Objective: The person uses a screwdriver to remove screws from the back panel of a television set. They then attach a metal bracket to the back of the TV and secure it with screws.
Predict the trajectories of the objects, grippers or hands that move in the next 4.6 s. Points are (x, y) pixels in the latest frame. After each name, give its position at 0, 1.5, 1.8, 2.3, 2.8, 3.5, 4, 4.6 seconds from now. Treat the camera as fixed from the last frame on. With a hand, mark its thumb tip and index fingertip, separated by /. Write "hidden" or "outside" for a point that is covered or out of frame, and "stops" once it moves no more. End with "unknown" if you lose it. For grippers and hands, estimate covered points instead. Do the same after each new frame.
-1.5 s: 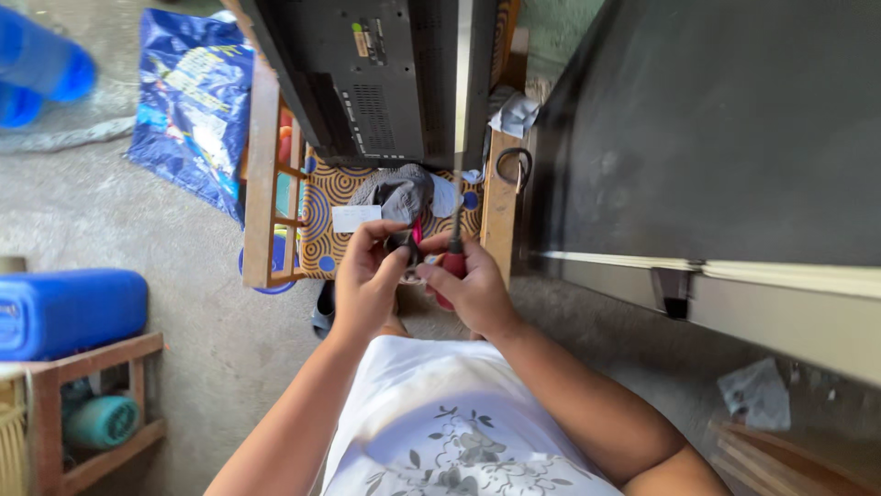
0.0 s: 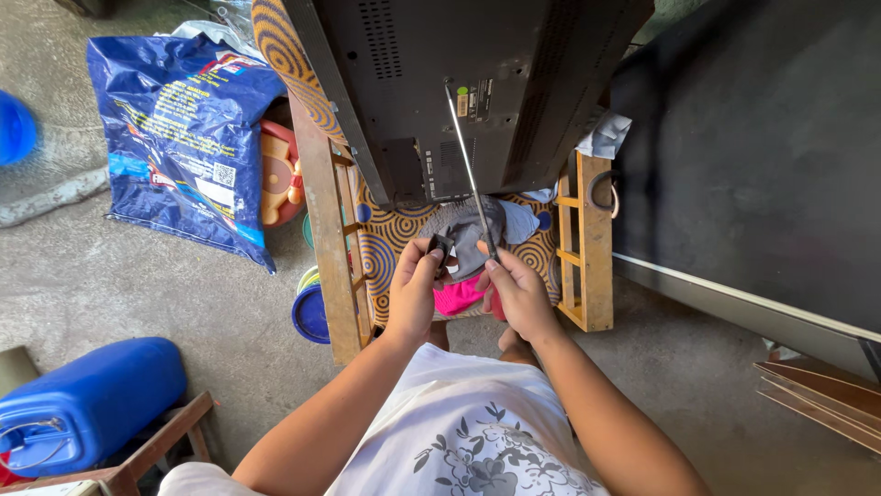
long red-handled screwdriver: (479, 209) (482, 216) (488, 217) (490, 213) (495, 211) stops
black metal bracket: (439, 249) (423, 237) (418, 230) (414, 221) (412, 218) stops
left hand: (436, 253)/(442, 254) (419, 238)/(427, 239) (414, 231)/(423, 230) (410, 223)/(418, 224) (408, 219)/(416, 220) stops
right hand: (491, 266)/(478, 247) (503, 256)/(472, 249) (511, 250)/(477, 245) (513, 251)/(484, 242) (523, 243)/(491, 240) (526, 241)/(494, 239) (524, 242)/(492, 239) (524, 246)/(502, 248)

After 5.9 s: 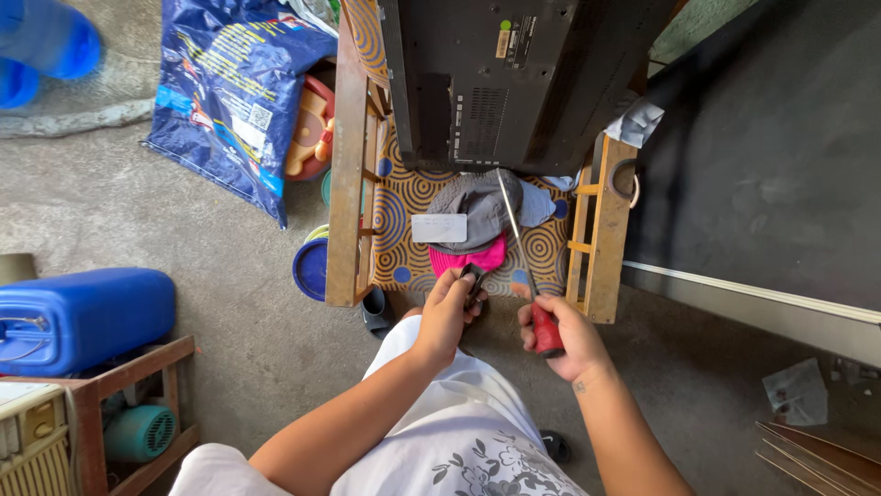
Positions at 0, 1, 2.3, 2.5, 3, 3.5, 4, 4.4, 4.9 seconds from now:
long red-handled screwdriver: (527, 269) (497, 203) (442, 105) (445, 120) (500, 139) (498, 133) (499, 130) stops
black metal bracket: (471, 280) (356, 76) (355, 173) (355, 175) (365, 188) stops
left hand: (468, 277)/(473, 283) (347, 79)/(348, 91) (357, 182)/(357, 191) (354, 184)/(354, 193) (368, 194)/(371, 203) stops
right hand: (542, 297)/(518, 291) (527, 239)/(489, 228) (456, 139)/(431, 135) (472, 171)/(443, 165) (507, 189)/(486, 177) (504, 182)/(486, 170) (505, 181)/(486, 171) (507, 183)/(488, 173) (508, 175)/(502, 161)

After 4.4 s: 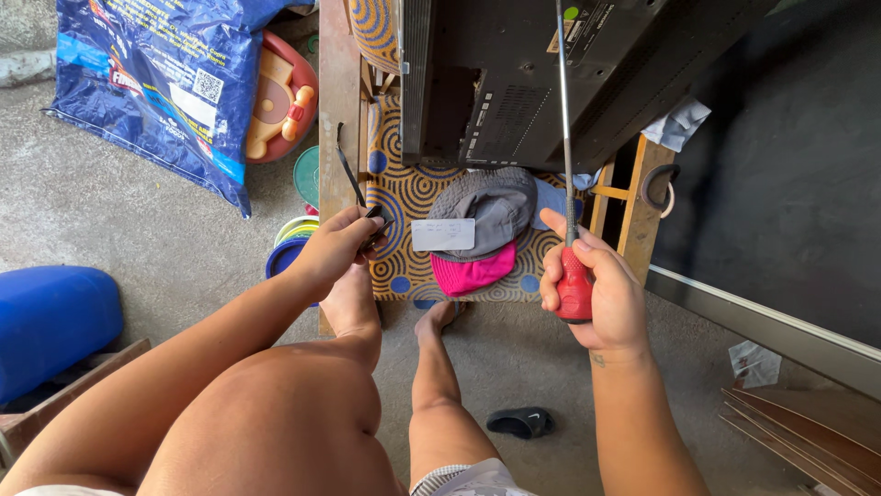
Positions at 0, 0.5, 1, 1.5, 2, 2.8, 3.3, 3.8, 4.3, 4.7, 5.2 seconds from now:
long red-handled screwdriver: (567, 168) (578, 170) (603, 164) (583, 158) (578, 169) (587, 168) (588, 173) (581, 172) (576, 174) (572, 167) (590, 170)
black metal bracket: (369, 212) (370, 213) (375, 207) (535, 165) (580, 162) (585, 157) (576, 150) (580, 154) (570, 153) (559, 136) (574, 146)
left hand: (376, 220)/(380, 227) (379, 221)/(384, 227) (385, 214)/(389, 219) (531, 161)/(537, 178) (580, 150)/(588, 179) (586, 139)/(598, 162) (579, 137)/(591, 155) (564, 160)/(587, 156) (590, 187)/(584, 169) (591, 166)/(584, 152) (607, 183)/(602, 165)
right hand: (582, 243)/(546, 217) (587, 237)/(568, 206) (647, 258)/(623, 183) (597, 252)/(594, 183) (636, 249)/(585, 223) (606, 282)/(602, 236) (642, 283)/(600, 235) (563, 292)/(608, 237) (582, 287)/(601, 236) (590, 285)/(589, 226) (632, 294)/(616, 245)

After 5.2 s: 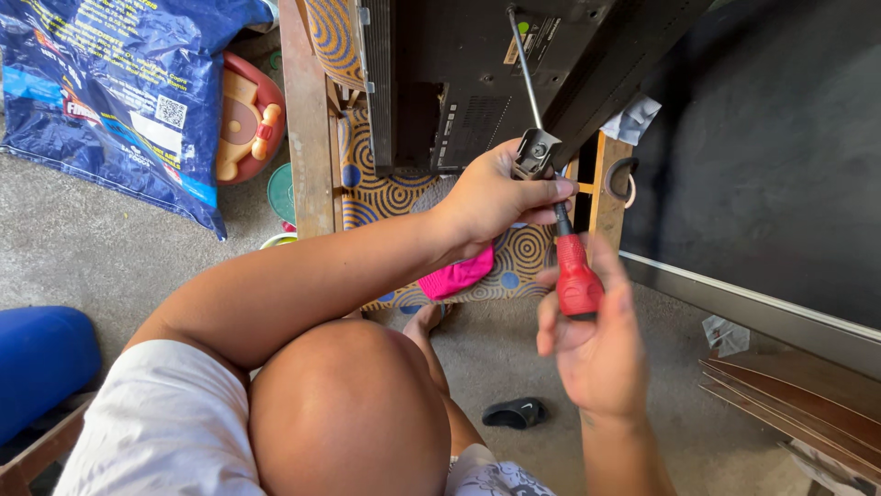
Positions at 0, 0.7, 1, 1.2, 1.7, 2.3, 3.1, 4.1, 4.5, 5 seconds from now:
long red-handled screwdriver: (552, 176) (555, 177) (546, 177) (546, 176) (554, 176) (542, 172) (552, 178) (554, 197) stops
black metal bracket: (535, 154) (538, 160) (535, 163) (535, 159) (534, 154) (528, 158) (517, 130) (515, 106) (511, 98) (507, 104)
left hand: (568, 187)/(562, 170) (564, 194)/(559, 179) (563, 196)/(557, 183) (561, 194)/(559, 178) (558, 187)/(553, 169) (550, 190)/(553, 177) (544, 156)/(543, 151) (537, 127)/(538, 113) (532, 121)/(534, 110) (527, 124)/(532, 115)
right hand: (598, 288)/(582, 243) (591, 303)/(611, 237) (536, 306)/(576, 257) (545, 309)/(608, 251) (546, 297)/(612, 246) (585, 272)/(577, 229) (605, 281)/(578, 250) (585, 280)/(577, 257) (570, 298)/(569, 276) (558, 295)/(577, 267)

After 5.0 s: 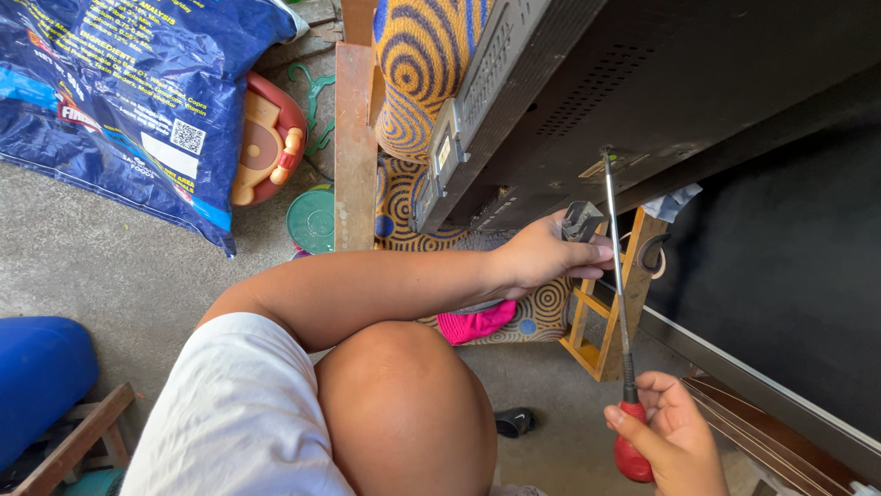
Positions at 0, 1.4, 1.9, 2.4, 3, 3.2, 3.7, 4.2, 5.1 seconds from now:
long red-handled screwdriver: (624, 320) (608, 330) (625, 350) (624, 333) (645, 341) (644, 336) (638, 332) (646, 327) (655, 342)
black metal bracket: (581, 222) (571, 205) (586, 226) (579, 218) (586, 222) (586, 216) (582, 199) (579, 204) (589, 220)
left hand: (602, 251)/(605, 236) (602, 235)/(603, 232) (609, 255)/(605, 242) (612, 242)/(606, 239) (625, 238)/(610, 235) (624, 236)/(609, 231) (619, 220)/(599, 214) (618, 218)/(613, 215) (632, 237)/(619, 231)
right hand: (616, 415)/(632, 383) (632, 417)/(605, 403) (640, 479)/(650, 427) (692, 436)/(651, 400) (686, 465)/(686, 404) (690, 454)/(665, 392) (703, 450)/(666, 399) (736, 427)/(674, 401) (726, 456)/(705, 417)

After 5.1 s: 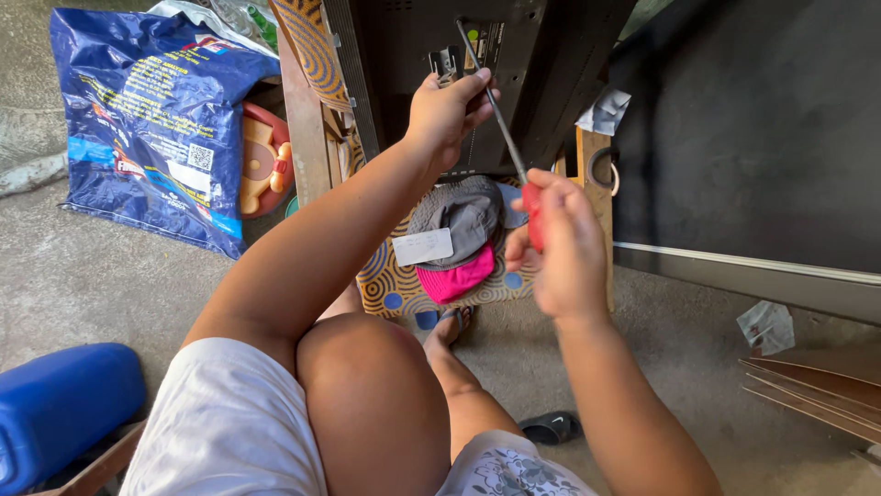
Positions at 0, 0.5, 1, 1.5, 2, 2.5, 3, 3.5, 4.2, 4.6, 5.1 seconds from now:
long red-handled screwdriver: (509, 143) (498, 145) (502, 145) (512, 141) (496, 145) (528, 170) (616, 237) (607, 224) (586, 191) (577, 163) (579, 154)
black metal bracket: (443, 66) (447, 71) (467, 91) (473, 85) (463, 84) (446, 106) (512, 95) (530, 28) (535, 7) stops
left hand: (484, 73)/(477, 75) (486, 77)/(478, 77) (500, 103)/(492, 97) (503, 102)/(495, 86) (494, 102)/(487, 84) (467, 109)/(457, 112) (510, 101)/(511, 87) (514, 31)/(527, 11) (535, 20)/outside (529, 29)/(528, 1) (528, 25)/(526, 3)
right hand: (554, 191)/(542, 175) (490, 225)/(514, 181) (505, 223)/(549, 167) (560, 187)/(532, 168) (496, 215)/(503, 177) (573, 234)/(556, 203) (655, 319)/(640, 282) (634, 302)/(627, 267) (608, 271)/(606, 238) (598, 234)/(597, 202) (598, 221)/(599, 190)

